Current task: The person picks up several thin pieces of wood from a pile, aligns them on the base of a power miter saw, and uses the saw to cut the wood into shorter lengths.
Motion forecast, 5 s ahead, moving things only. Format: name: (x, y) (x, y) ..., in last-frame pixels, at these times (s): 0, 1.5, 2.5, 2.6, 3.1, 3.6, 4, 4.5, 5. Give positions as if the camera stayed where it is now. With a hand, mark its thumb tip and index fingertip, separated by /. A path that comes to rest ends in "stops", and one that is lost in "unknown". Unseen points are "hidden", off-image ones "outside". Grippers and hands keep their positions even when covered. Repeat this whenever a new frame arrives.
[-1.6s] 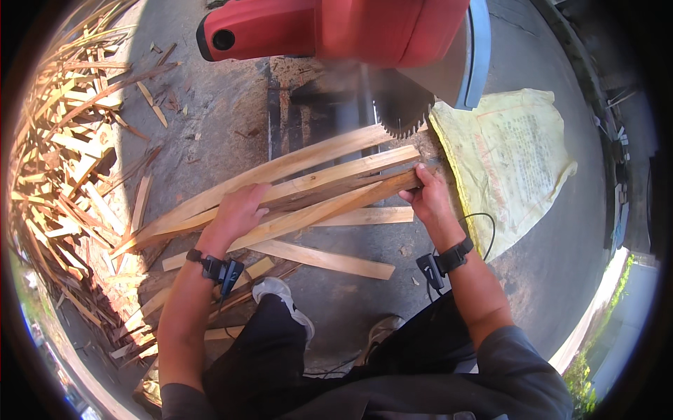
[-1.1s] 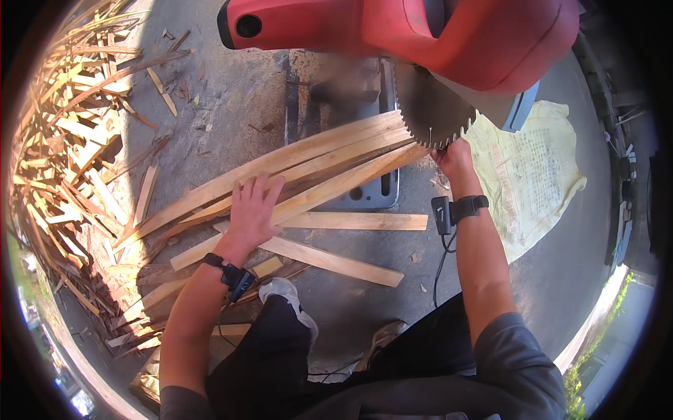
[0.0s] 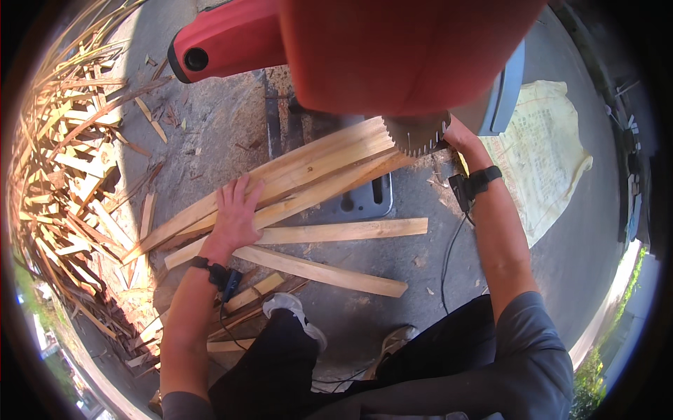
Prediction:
bundle of long thin wood strips: (305, 176) (319, 157) (328, 130) (322, 131) (292, 135) stops
pale flat wood slat: (336, 231) (336, 231) (336, 231) (336, 231) (317, 245) (282, 248) (299, 254) (349, 209) (359, 159)
pale pointed wood slat: (321, 273) (321, 273) (321, 273) (321, 273) (295, 267) (280, 257) (294, 257) (341, 206) (358, 165)
left hand: (255, 225)/(259, 181) (255, 178)/(268, 140) (290, 165)/(300, 116) (284, 162)/(295, 114) (288, 274)/(296, 253) (280, 268)/(287, 247) (262, 248)/(271, 220) (276, 218)/(275, 195) (299, 182)/(297, 147)
right hand: (420, 111)/(417, 105) (459, 150)/(457, 140) (485, 133)/(492, 128) (479, 151)/(484, 144) (403, 240)/(402, 224) (374, 295)/(365, 267) (401, 285)/(380, 263) (463, 188)/(454, 168) (430, 195)/(444, 173)

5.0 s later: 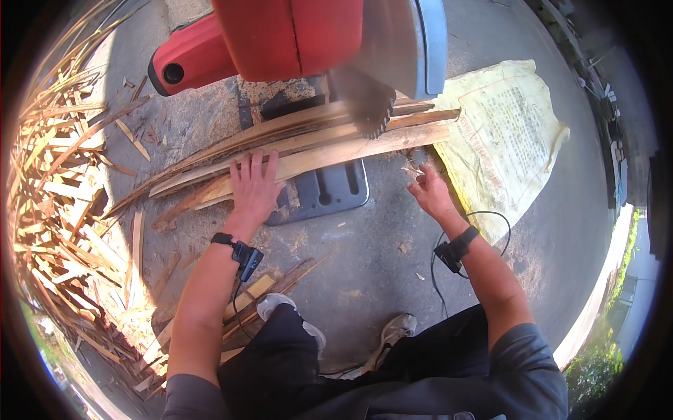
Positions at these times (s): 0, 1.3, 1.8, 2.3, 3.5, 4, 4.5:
bundle of long thin wood strips: (294, 131) (294, 136) (295, 140) (340, 123) (328, 115) (299, 122) (301, 130)
pale flat wood slat: (331, 153) (325, 152) (319, 149) (347, 136) (354, 133) (351, 138) (330, 147)
pale pointed wood slat: (331, 159) (325, 157) (318, 155) (346, 144) (350, 140) (338, 153) (342, 158)
left hand: (279, 184)/(273, 150) (245, 191)/(247, 131) (252, 187)/(252, 134) (251, 187)/(244, 128) (261, 179)/(256, 122) (271, 179)/(264, 118) (297, 173)/(289, 118)
right hand: (408, 182)/(419, 160) (396, 139)/(388, 133) (408, 125)/(398, 125) (404, 114)/(403, 110) (417, 110)/(411, 123) (525, 175)/(513, 170) unknown

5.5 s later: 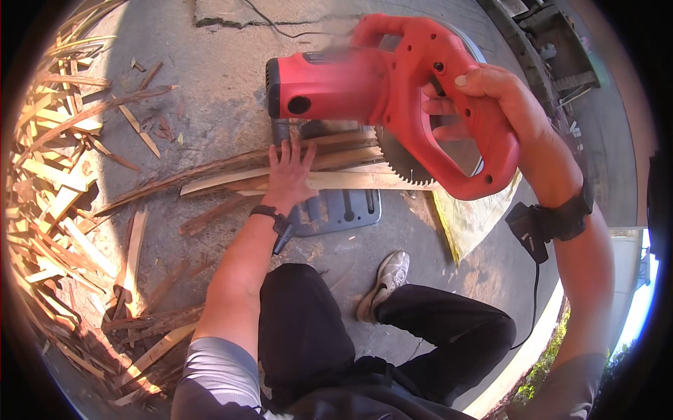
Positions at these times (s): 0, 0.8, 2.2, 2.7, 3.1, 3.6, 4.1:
bundle of long thin wood strips: (310, 160) (320, 154) (323, 154) (277, 177) (276, 177) (311, 215) (336, 190)
pale flat wood slat: (342, 175) (345, 171) (343, 167) (324, 189) (335, 198) (366, 236) (371, 217)
pale pointed wood slat: (342, 183) (345, 177) (339, 171) (317, 197) (314, 204) (354, 244) (371, 209)
red and grey miter saw head: (405, 94) (398, 111) (416, 97) (403, 94) stops
left hand: (311, 186)/(312, 141) (315, 185)/(315, 138) (311, 182)/(312, 135) (299, 205)/(306, 161) (299, 212)/(306, 158) (340, 234)/(351, 202) (323, 218)/(334, 169)
right hand: (457, 75)/(433, 72) (430, 80)/(428, 88) (505, 64)/(459, 62) (380, 273)/(372, 263) (295, 245)/(291, 243) (329, 242)/(319, 228) (382, 208)/(377, 205)

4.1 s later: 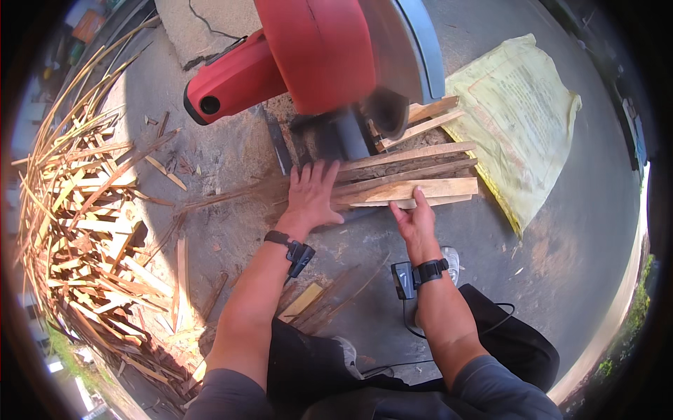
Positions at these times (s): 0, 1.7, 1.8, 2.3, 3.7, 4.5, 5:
bundle of long thin wood strips: (352, 178) (327, 150) (319, 148) (320, 153) (290, 156) (330, 184) (336, 179)
pale flat wood slat: (394, 199) (389, 165) (389, 165) (389, 165) hidden hidden hidden
red and grey miter saw head: (326, 58) (326, 58) (326, 58) (335, 56) (365, 112) (337, 49) (347, 55)
left hand: (341, 211)/(334, 157) (327, 164)/(307, 142) (318, 164)/(298, 144) (328, 166)/(302, 142) (328, 155)/(310, 124) (378, 195)/(360, 152) (306, 193)/(297, 182)
right hand: (414, 187)/(411, 184) (577, 83)/(557, 75) unknown

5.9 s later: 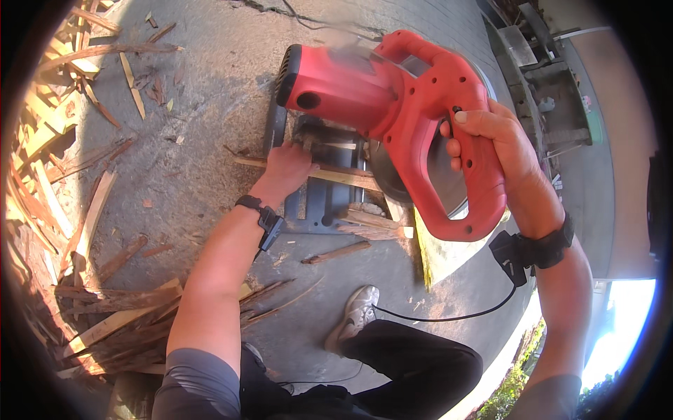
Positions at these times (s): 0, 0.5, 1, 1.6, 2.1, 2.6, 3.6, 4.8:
bundle of long thin wood strips: (321, 173) (320, 172) (313, 172) (306, 173) (300, 191) (328, 184) (330, 275) (348, 269)
red and grey miter saw head: (405, 115) (392, 129) (380, 145) (426, 98) (430, 110) stops
small bunch of short wood offcuts: (373, 220) (373, 220) (373, 220) (373, 220) (373, 220) (373, 220) (375, 202) (367, 260)
left hand: (307, 174)/(300, 159) (311, 168)/(304, 154) (308, 163)/(305, 148) (305, 183)/(303, 164) (288, 191)/(292, 180) (316, 192)/(314, 181) (344, 281)/(338, 281) (350, 262)/(342, 256)
right hand: (458, 115)/(445, 110) (437, 155)/(433, 132) (402, 201)/(411, 168) (512, 71)/(484, 78) (558, 283)/(556, 272) (504, 327)/(505, 320) (371, 217)/(369, 192) (371, 271)/(352, 249)

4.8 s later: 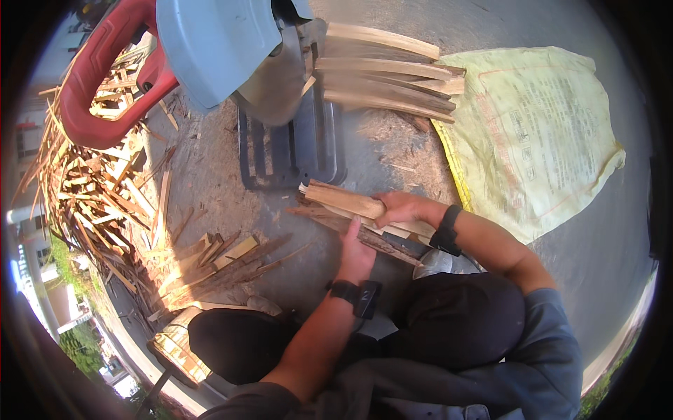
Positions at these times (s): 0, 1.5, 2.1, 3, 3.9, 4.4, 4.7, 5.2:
bundle of long thin wood strips: (355, 226) (477, 187) hidden hidden hidden hidden hidden hidden
small bunch of short wood offcuts: (360, 215) (490, 178) (512, 143) (513, 119) stops
large bunch of sawn wood lengths: (387, 76) (387, 76) (387, 76) (387, 76) (390, 61) (390, 89) (401, 84) (489, 122)
left hand: (355, 218)/(358, 211) (486, 197)/(466, 175) (486, 175)/(476, 152) (399, 148)/(384, 130) (386, 145)/(381, 136) (375, 115)/(384, 117) (388, 107)/(393, 99) (478, 146)/(473, 135)
right hand: (378, 230)/(367, 202) (486, 221)/(484, 177) (517, 160)/(526, 134) (442, 67)/(450, 53) (388, 48)/(396, 37) (404, 84)/(394, 74) (418, 96)/(402, 87) (510, 159)/(502, 125)

